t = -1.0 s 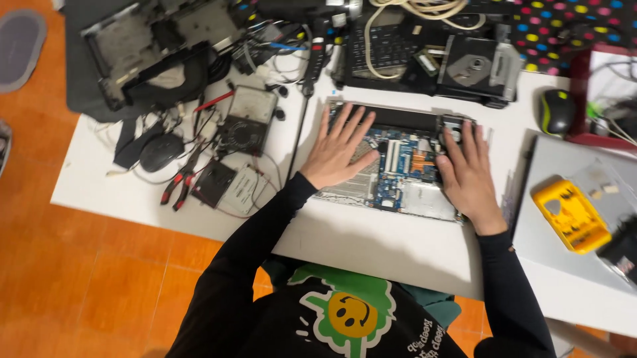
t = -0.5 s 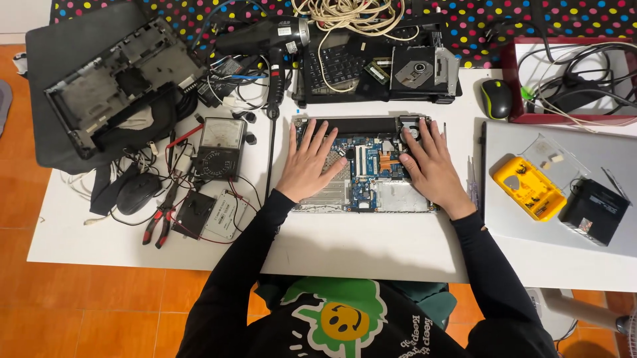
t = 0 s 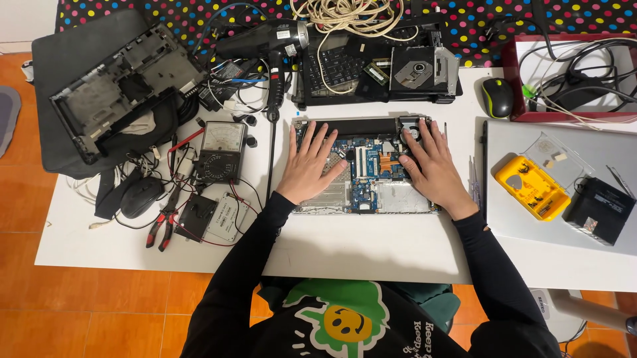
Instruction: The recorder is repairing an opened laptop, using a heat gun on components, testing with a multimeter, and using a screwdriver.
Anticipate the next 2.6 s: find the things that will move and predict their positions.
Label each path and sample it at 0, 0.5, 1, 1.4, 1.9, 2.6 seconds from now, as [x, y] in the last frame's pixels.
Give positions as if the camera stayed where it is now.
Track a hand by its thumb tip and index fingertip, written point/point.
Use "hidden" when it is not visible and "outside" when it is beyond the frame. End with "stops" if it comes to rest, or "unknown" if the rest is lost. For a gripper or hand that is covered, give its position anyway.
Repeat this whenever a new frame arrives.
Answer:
right hand: [401, 160]/[404, 133] [401, 159]/[404, 131] [400, 157]/[404, 130] [399, 157]/[403, 130] [390, 152]/[394, 125] [380, 149]/[385, 122]

